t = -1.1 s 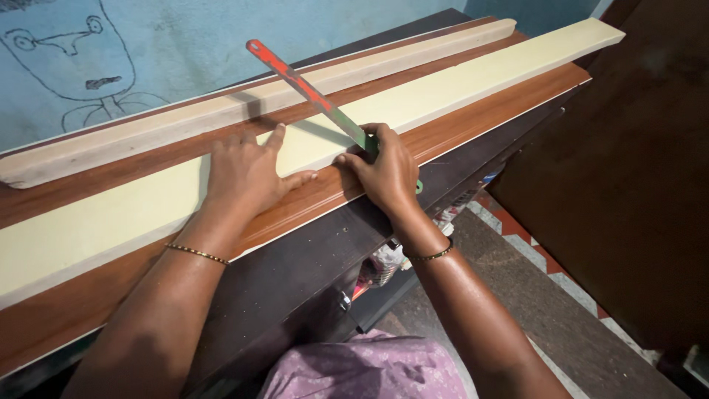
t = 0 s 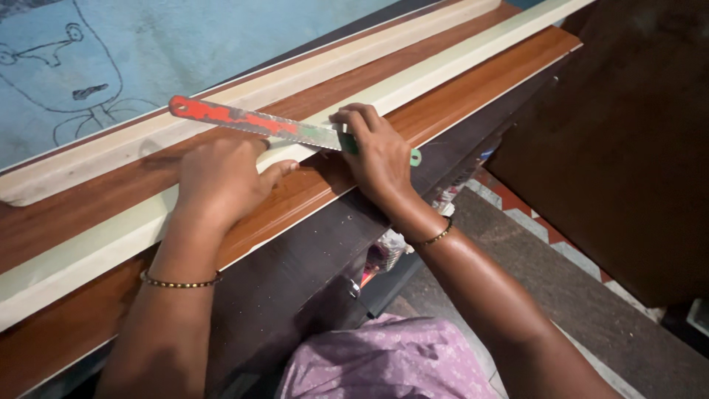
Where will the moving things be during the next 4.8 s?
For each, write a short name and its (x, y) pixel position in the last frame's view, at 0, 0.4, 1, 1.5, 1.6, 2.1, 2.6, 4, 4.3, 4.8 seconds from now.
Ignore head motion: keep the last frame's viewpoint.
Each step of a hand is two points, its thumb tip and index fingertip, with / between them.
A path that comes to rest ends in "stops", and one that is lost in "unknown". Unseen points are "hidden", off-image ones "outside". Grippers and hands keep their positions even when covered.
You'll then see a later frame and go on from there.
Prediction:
red and green hacksaw blade: (294, 131) (298, 121) (313, 82) (341, 56) (347, 55) (384, 42) (518, 46) (411, 103) (398, 112) (368, 135)
wide cream wooden plank: (299, 144) (315, 130) (311, 115) (312, 115) (312, 115) (323, 112) (319, 107) (310, 105) stops
left hand: (299, 171)/(258, 165) (282, 167)/(270, 147) (276, 145)/(251, 127) (275, 145)/(250, 129) (277, 146)/(248, 133) (286, 147)/(244, 136) (284, 145)/(240, 124) (279, 137)/(234, 130) (280, 137)/(236, 125) (284, 138)/(244, 128)
right hand: (335, 145)/(336, 117) (335, 140)/(342, 108) (360, 131)/(385, 105) (377, 115)/(394, 121) (379, 115)/(398, 117) (405, 104)/(419, 102) (524, 86)/(536, 58) (448, 153)/(442, 117) (434, 165)/(427, 129) (403, 197)/(399, 161)

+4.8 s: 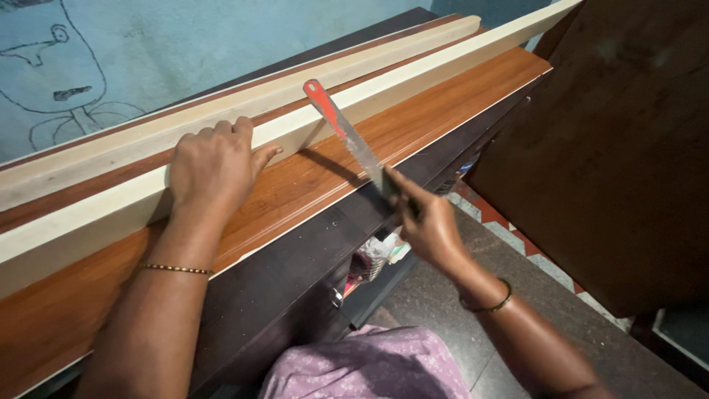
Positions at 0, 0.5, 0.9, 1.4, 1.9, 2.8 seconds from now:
red and green hacksaw blade: (359, 147) (347, 153) (364, 143) (485, 73) (465, 80) (432, 111)
right hand: (393, 206)/(389, 173) (392, 208)/(381, 173) (410, 200)/(398, 165) (504, 109)/(502, 90) (488, 125)/(485, 102) (453, 159)/(452, 132)

